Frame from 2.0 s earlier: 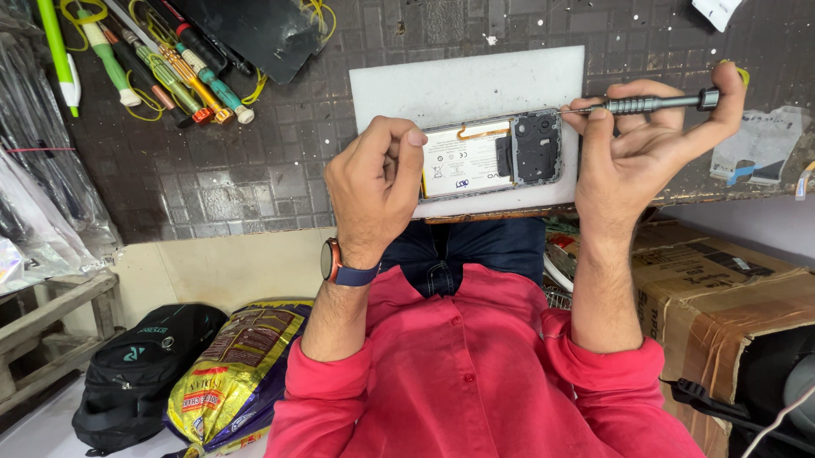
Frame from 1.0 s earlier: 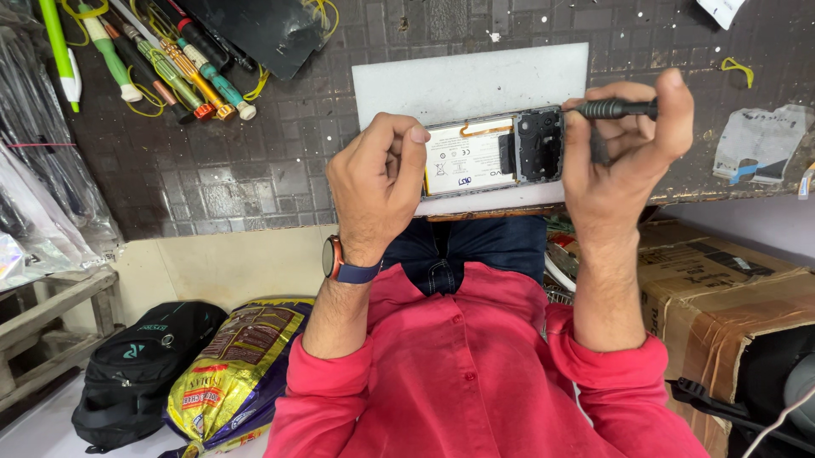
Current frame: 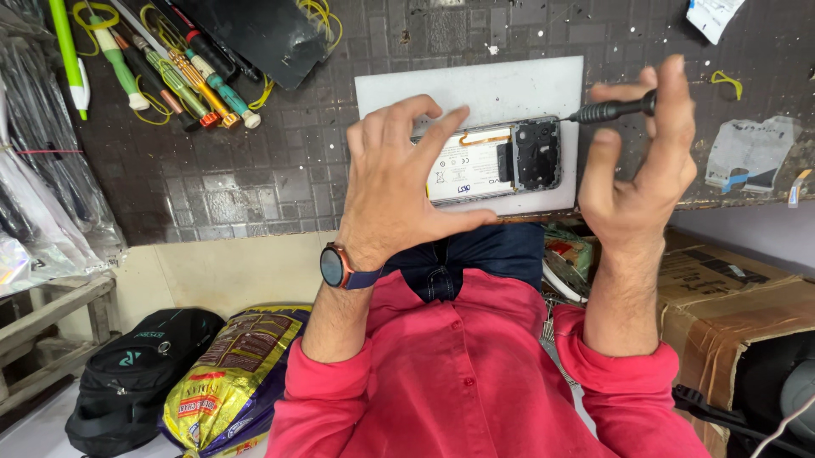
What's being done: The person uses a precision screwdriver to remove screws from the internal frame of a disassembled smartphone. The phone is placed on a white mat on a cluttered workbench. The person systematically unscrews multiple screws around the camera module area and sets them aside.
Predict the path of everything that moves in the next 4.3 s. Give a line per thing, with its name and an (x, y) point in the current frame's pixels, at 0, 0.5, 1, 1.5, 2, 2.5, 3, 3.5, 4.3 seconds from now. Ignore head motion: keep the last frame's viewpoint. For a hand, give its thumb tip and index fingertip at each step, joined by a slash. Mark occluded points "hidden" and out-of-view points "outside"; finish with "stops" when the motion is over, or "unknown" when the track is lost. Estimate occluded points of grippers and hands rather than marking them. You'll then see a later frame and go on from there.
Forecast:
grey metal precision screwdriver: (609, 111) (604, 122) (604, 121) (628, 95) (655, 45) (678, 0) (641, 162) (629, 166) (625, 162)
right hand: (595, 137)/(658, 73) (580, 126)/(651, 85) (583, 127)/(655, 89) (598, 97)/(697, 49) outside (668, 15)/outside (618, 155)/(716, 123) (600, 159)/(676, 130) (604, 151)/(668, 125)

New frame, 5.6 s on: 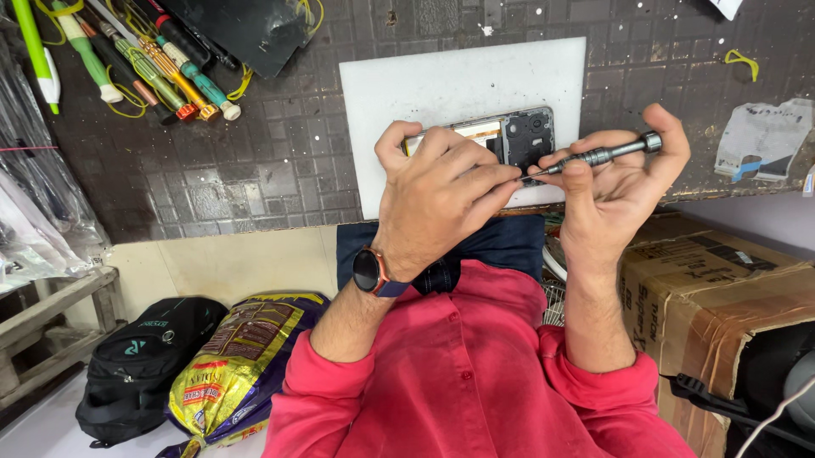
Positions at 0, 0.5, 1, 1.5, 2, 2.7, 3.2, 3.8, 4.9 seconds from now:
grey metal precision screwdriver: (596, 155) (596, 156) (599, 158) (638, 175) (632, 172) (624, 175) (583, 181) (599, 180) (572, 204)
right hand: (571, 153)/(647, 119) (570, 154)/(645, 123) (577, 154)/(654, 125) (601, 170)/(705, 151) (598, 167)/(697, 149) (589, 166)/(683, 154) (583, 197)/(623, 154) (629, 197)/(650, 142) (557, 195)/(607, 185)

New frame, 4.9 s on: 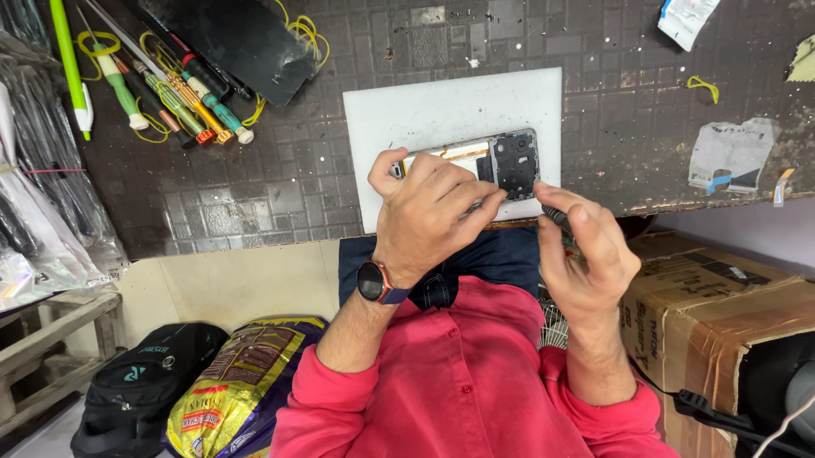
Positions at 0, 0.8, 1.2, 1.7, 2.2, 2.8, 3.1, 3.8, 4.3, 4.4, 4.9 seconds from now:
grey metal precision screwdriver: (558, 216) (626, 138) outside (614, 2) (487, 151) (455, 164) (450, 163) (449, 164) (421, 204) (415, 212) hidden
left hand: (499, 195)/(488, 194) (499, 194)/(485, 196) (501, 196)/(484, 198) (487, 209)/(476, 201) (423, 230)/(371, 169) (426, 223)/(380, 164) (425, 222)/(382, 163) (426, 220)/(382, 163) (417, 221)/(384, 163) (410, 218)/(385, 161) (423, 216)/(378, 159)
right hand: (545, 210)/(586, 196) (588, 141)/(715, 114) outside (584, 11)/outside (466, 166)/(516, 120) (437, 180)/(469, 131) (432, 179)/(463, 131) (432, 177)/(463, 132) (414, 222)/(398, 203) (406, 231)/(375, 208) (400, 213)/(347, 178)

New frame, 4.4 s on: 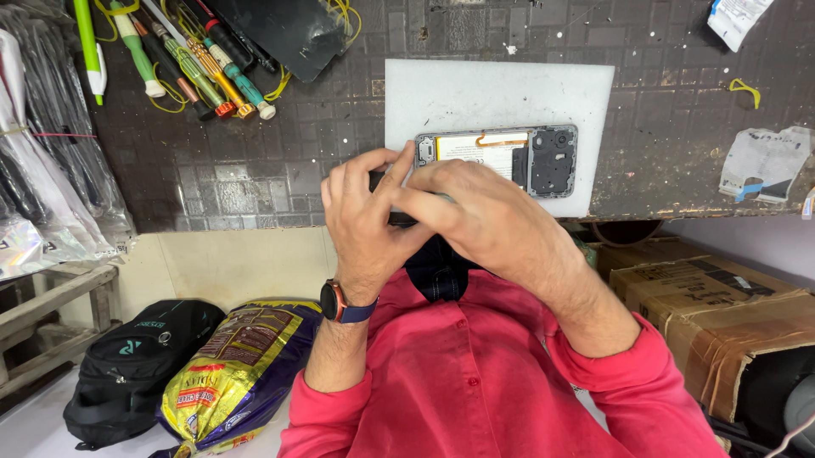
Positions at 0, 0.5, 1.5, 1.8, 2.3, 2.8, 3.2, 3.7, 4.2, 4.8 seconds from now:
grey metal precision screwdriver: (443, 198) hidden hidden (428, 198) hidden hidden hidden (450, 177) (683, 0) hidden
left hand: (431, 205)/(413, 143) (446, 203)/(406, 140) (453, 214)/(415, 130) (440, 193)/(423, 126) (434, 186)/(424, 131) (435, 190)/(431, 131) (438, 188)/(426, 128) (451, 200)/(422, 130) (467, 209)/(424, 131) (467, 208)/(422, 130)
right hand: (430, 217)/(403, 191) (431, 198)/(381, 157) (432, 204)/(384, 164) (424, 221)/(370, 186) (427, 209)/(394, 171) (431, 202)/(408, 161) (433, 203)/(401, 166) (443, 193)/(465, 135) (663, 13)/outside (650, 4)/outside

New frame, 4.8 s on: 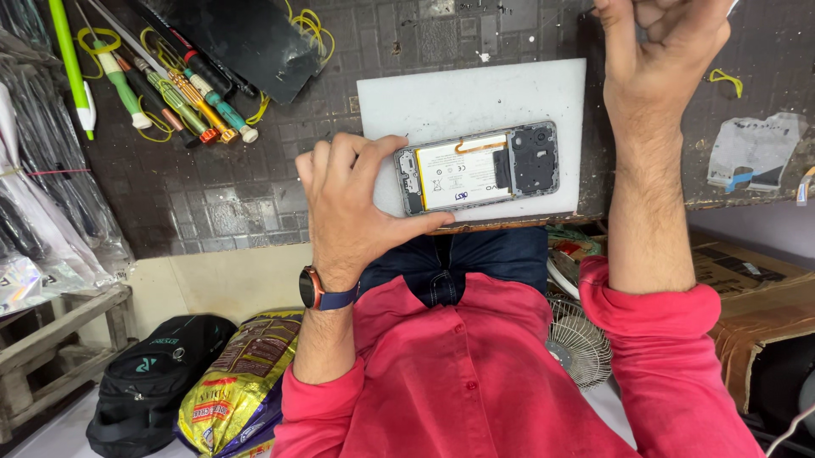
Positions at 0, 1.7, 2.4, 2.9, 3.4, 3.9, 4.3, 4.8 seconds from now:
grey metal precision screwdriver: hidden (611, 143) (573, 146) (569, 145) (562, 145) (562, 154) (640, 74) hidden
right hand: (617, 3)/outside (580, 139)/(689, 124) (606, 200)/(595, 111) (554, 146)/(589, 111) (540, 147)/(578, 121) (548, 159)/(592, 140) (605, 89)/(704, 44) unknown

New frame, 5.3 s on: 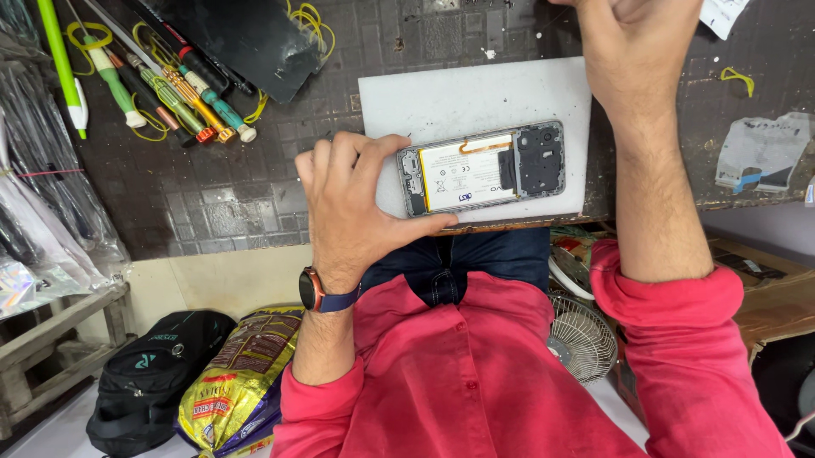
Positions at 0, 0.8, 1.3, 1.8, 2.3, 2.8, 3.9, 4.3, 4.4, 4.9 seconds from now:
grey metal precision screwdriver: hidden (629, 155) (628, 159) (632, 103) (600, 104) (599, 103) (598, 115) (580, 130) (557, 135) (558, 122)
right hand: outside (592, 158)/(694, 129) (591, 161)/(694, 131) (590, 108)/(703, 72) (564, 115)/(667, 61) (564, 114)/(664, 60) (562, 123)/(654, 75) (549, 129)/(619, 96) (537, 135)/(580, 107) (533, 128)/(582, 89)

